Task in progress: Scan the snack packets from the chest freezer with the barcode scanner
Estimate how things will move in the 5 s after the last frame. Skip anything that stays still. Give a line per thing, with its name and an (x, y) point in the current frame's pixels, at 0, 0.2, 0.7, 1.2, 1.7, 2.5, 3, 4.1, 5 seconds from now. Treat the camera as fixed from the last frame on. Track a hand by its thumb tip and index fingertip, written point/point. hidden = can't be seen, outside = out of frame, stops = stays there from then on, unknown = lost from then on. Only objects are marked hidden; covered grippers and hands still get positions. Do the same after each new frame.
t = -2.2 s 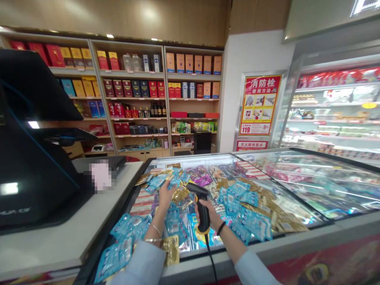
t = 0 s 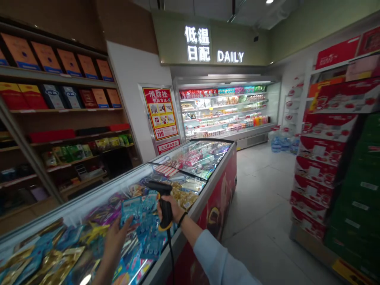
black and yellow barcode scanner: (164, 206) (177, 195) (181, 196) (181, 196) (185, 194) (131, 231) (79, 267) (73, 276) (75, 277)
blue snack packet: (135, 211) (137, 208) (142, 202) (139, 208) (136, 208) hidden hidden hidden hidden
gold snack packet: (58, 275) (58, 275) (58, 275) (58, 275) (58, 275) (58, 275) (60, 276) outside outside
right hand: (162, 195)/(156, 201) (177, 187)/(171, 192) (179, 187)/(175, 192) (179, 190)/(177, 193) (188, 186)/(182, 190) (131, 221)/(127, 227) (69, 261)/(67, 271) (57, 274)/(67, 273) (63, 270)/(67, 275)

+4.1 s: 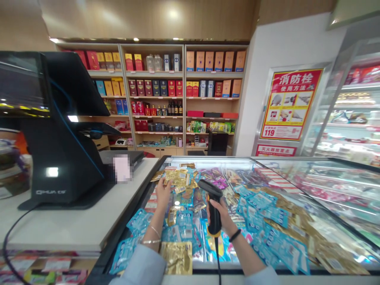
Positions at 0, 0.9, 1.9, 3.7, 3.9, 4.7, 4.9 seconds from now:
black and yellow barcode scanner: (213, 208) (212, 209) (312, 228) (216, 207) (212, 203) stops
gold snack packet: (176, 179) (174, 185) hidden (262, 213) stops
right hand: (210, 199)/(208, 202) (210, 200)/(207, 203) (313, 217)/(301, 216) (214, 199)/(212, 210) (211, 194)/(209, 204) stops

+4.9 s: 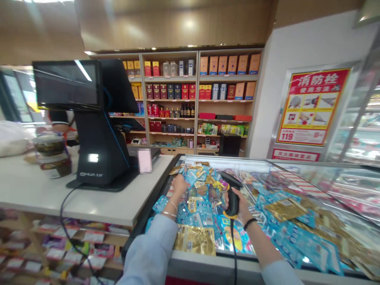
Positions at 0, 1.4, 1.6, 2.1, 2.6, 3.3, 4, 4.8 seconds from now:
black and yellow barcode scanner: (233, 196) (232, 199) (232, 200) (237, 197) (324, 230) outside (272, 205) (238, 200)
blue snack packet: (190, 177) (193, 170) (194, 170) (199, 177) (260, 195) (275, 202) hidden hidden
left hand: (189, 185)/(184, 179) (197, 175)/(193, 174) (197, 175)/(193, 173) (200, 182)/(199, 177) (262, 198)/(252, 189) (275, 205)/(263, 196) (198, 172)/(196, 169) (180, 175)/(181, 174)
right hand: (231, 188)/(228, 196) (230, 191)/(223, 194) (229, 191)/(223, 193) (238, 187)/(231, 191) (329, 219)/(309, 213) outside/(371, 237) (272, 197)/(264, 197) (235, 192)/(233, 203)

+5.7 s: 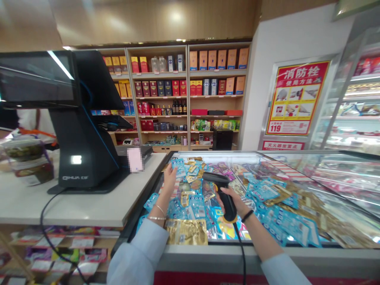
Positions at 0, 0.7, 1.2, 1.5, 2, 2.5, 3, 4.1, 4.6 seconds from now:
black and yellow barcode scanner: (224, 196) (225, 196) (224, 196) (229, 198) (336, 212) (357, 224) (354, 227) (227, 181) (207, 189)
blue snack packet: (178, 167) (176, 167) (175, 166) (196, 172) (233, 181) (264, 192) (267, 194) hidden hidden
right hand: (219, 188)/(215, 191) (222, 188)/(216, 193) (222, 188)/(216, 193) (228, 188)/(220, 191) (338, 201)/(316, 199) (364, 215)/(344, 213) (358, 216)/(341, 213) (225, 174)/(220, 177) (205, 180)/(203, 189)

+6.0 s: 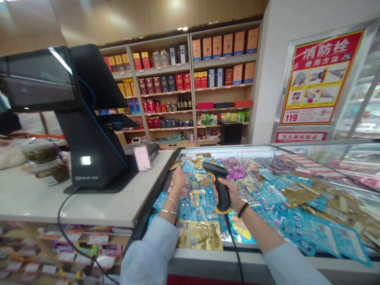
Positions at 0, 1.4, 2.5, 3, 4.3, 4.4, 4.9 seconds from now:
black and yellow barcode scanner: (221, 188) (272, 194) outside outside (228, 186) (228, 186) (232, 185)
blue snack packet: (188, 168) (214, 172) (296, 196) (282, 182) hidden hidden hidden
gold snack packet: hidden hidden hidden hidden (204, 181) (205, 180) (209, 174)
left hand: (189, 172)/(186, 169) (216, 175)/(213, 163) (296, 196)/(290, 188) (282, 176)/(279, 169) (199, 179)/(196, 171) (199, 179)/(196, 171) (204, 180)/(198, 170)
right hand: (218, 178)/(213, 184) (270, 182)/(260, 186) outside/(378, 209) outside (225, 178)/(221, 183) (225, 178)/(222, 184) (228, 176)/(226, 184)

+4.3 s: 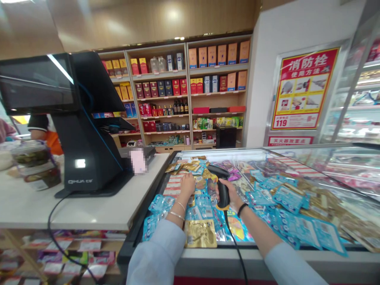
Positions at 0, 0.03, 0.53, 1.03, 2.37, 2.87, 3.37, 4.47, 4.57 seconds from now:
black and yellow barcode scanner: (221, 187) (222, 187) (225, 186) (225, 186) (222, 191) (300, 205) (372, 217) (370, 220) (366, 224)
gold snack packet: (199, 183) (200, 183) (204, 176) (199, 168) (191, 167) (230, 172) (282, 184) (278, 184) (278, 184)
left hand: (194, 181)/(192, 174) (194, 181)/(192, 174) (199, 182)/(193, 173) (192, 169)/(191, 171) (187, 167)/(185, 164) (217, 169)/(212, 162) (266, 186)/(263, 181) (253, 182)/(255, 175) (252, 178)/(253, 171)
right hand: (218, 179)/(215, 184) (218, 179)/(216, 185) (221, 177)/(220, 185) (222, 177)/(219, 185) (220, 183)/(216, 188) (302, 195)/(286, 195) outside/(354, 204) (378, 212)/(355, 208) (374, 213)/(352, 209)

